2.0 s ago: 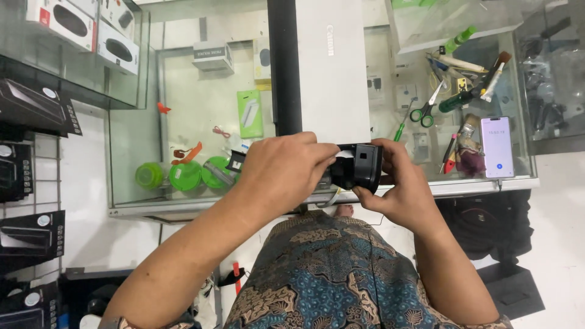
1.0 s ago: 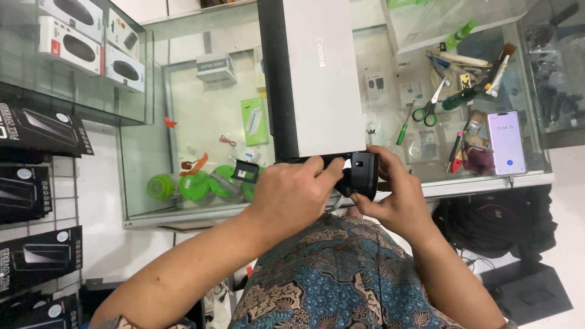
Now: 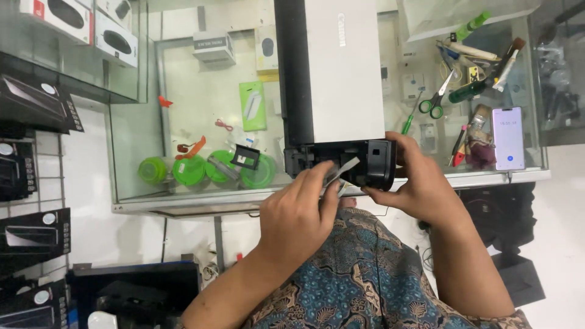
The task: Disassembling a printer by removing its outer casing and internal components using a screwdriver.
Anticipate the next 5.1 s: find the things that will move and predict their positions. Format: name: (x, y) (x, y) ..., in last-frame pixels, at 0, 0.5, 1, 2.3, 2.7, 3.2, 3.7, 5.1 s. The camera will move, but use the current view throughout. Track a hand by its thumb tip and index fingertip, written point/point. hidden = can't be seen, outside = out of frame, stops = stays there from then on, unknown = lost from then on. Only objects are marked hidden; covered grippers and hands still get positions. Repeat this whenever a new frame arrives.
Canon printer: (333, 78) (336, 78) (339, 80) (334, 81) (339, 85) (339, 91) (333, 89) (342, 92)
white flat ribbon cable: (344, 169) (336, 160) (366, 190) (352, 187) (349, 193) (358, 191) (370, 207) hidden
left hand: (336, 183)/(333, 165) (323, 173)/(325, 161) (354, 213)/(356, 207) (359, 196)/(351, 182) (350, 193)/(357, 204) (368, 184)/(364, 164) (358, 185)/(358, 171) (349, 203)/(352, 182)
right hand: (368, 192)/(387, 134) (365, 192)/(387, 137) (375, 188)/(389, 137) (369, 190)/(379, 134) (373, 194)/(401, 119) (371, 185)/(372, 136) (383, 181)/(392, 136) (404, 193)/(429, 139)

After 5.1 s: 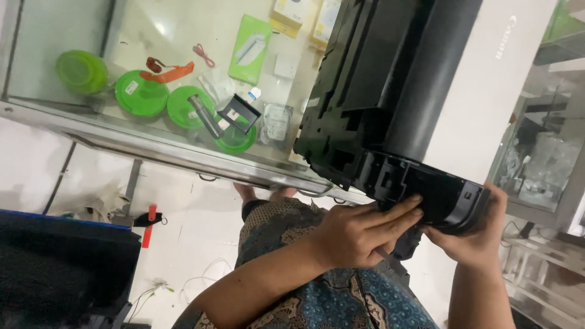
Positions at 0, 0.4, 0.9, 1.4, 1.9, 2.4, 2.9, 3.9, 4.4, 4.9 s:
Canon printer: (425, 101) (423, 102) (428, 111) (428, 115) (436, 110) (503, 102) (515, 110) (515, 118) (473, 101) (389, 70)
white flat ribbon cable: hidden hidden (398, 279) (404, 280) (351, 244) (301, 210) (309, 193) (322, 162) stops
left hand: (393, 231)/(420, 215) (366, 226)/(384, 212) (362, 220)/(373, 202) (367, 230)/(375, 205) (393, 231)/(417, 222) (423, 219)/(407, 188) (430, 208)/(412, 183) (403, 222)/(376, 179) (412, 182)/(411, 139) (328, 144)/(343, 103)
right hand: (427, 229)/(479, 188) (469, 238)/(521, 201) (471, 234)/(518, 193) (462, 228)/(508, 187) (443, 223)/(499, 191) (388, 207)/(419, 174) (383, 205)/(413, 163) (408, 227)/(434, 175) (383, 149)/(376, 141) (335, 113)/(330, 101)

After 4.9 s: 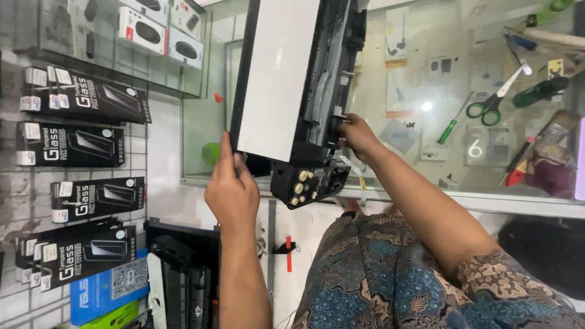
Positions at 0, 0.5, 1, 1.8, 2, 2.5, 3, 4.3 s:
Canon printer: (297, 91) (279, 86) (312, 91) (341, 96) (343, 96) (346, 96) (345, 101) (345, 101)
grey-handled screwdriver: (259, 158) (259, 158) (259, 158) (259, 158) (259, 158) (259, 158) (257, 157) (438, 305)
left hand: (236, 158)/(227, 134) (208, 148)/(192, 117) (242, 156)/(226, 130) (292, 164)/(292, 164) (294, 164)/(293, 163) (291, 173)/(282, 159) (266, 157)/(255, 166) (303, 106)/(304, 104)
right hand: (336, 127)/(340, 118) (319, 112)/(323, 105) (360, 117)/(370, 109) (399, 112)/(410, 103) (397, 112)/(408, 104) (397, 114)/(412, 108) (424, 118)/(432, 107) (431, 295)/(427, 308)

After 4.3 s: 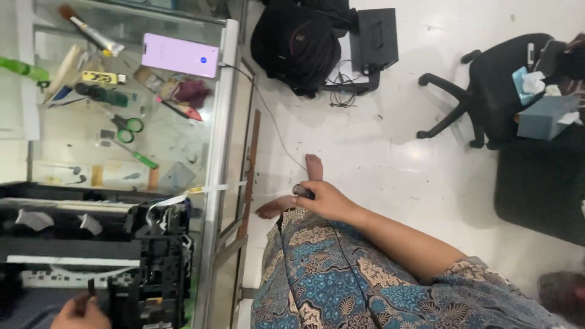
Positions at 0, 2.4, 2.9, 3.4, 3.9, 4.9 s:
grey-handled screwdriver: (304, 192) (307, 81) (257, 186) (214, 272) (193, 293) outside
left hand: (96, 299)/(95, 296) (306, 199)/(299, 193) (275, 204)/(255, 188) (239, 280)/(237, 262) (219, 290)/(204, 268) outside
right hand: (293, 199)/(305, 203) (301, 84)/(302, 81) (256, 192)/(262, 179) (177, 242)/(157, 247) (161, 283)/(130, 282) (160, 321)/(135, 325)

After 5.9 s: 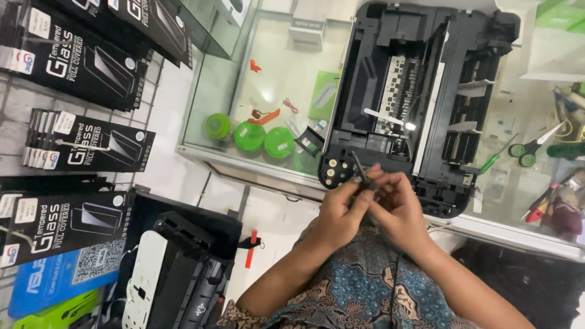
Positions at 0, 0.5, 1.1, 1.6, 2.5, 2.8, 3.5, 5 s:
grey-handled screwdriver: (367, 181) (300, 201) (298, 191) (295, 183) (296, 192) (312, 183) (318, 177) (318, 180)
left hand: (377, 186)/(382, 183) (303, 210)/(300, 205) (304, 178)/(305, 184) (321, 183)/(314, 184) (303, 178)/(299, 187) (330, 175)/(305, 164) (330, 184)/(308, 183) (328, 190)/(303, 181)
right hand: (364, 204)/(377, 187) (351, 171)/(339, 158) (329, 195)/(322, 162) (336, 191)/(328, 151) (336, 188)/(330, 149) (326, 183)/(322, 171) (338, 180)/(310, 152) (317, 186)/(306, 159)

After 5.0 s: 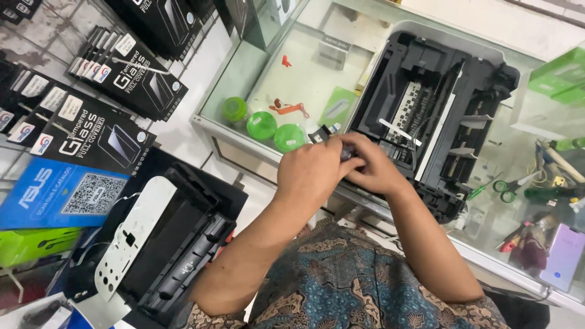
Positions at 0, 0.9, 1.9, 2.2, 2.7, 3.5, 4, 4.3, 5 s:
grey-handled screwdriver: (346, 154) (343, 156) (343, 153) (348, 151) (359, 147) (350, 148) (339, 142) (338, 136) (283, 135)
left hand: (353, 164)/(331, 153) (355, 163)/(327, 152) (353, 158)/(336, 146) (343, 158)/(357, 118) (352, 147)/(370, 133) (366, 152)/(349, 135) (365, 150)/(350, 121) (352, 144)/(345, 124) (272, 133)/(261, 133)
right hand: (338, 166)/(333, 139) (338, 164)/(336, 149) (336, 171)/(335, 141) (340, 157)/(330, 147) (348, 161)/(344, 159) (346, 163)/(340, 147) (338, 160)/(331, 147) (353, 153)/(335, 141) (362, 196)/(367, 153)

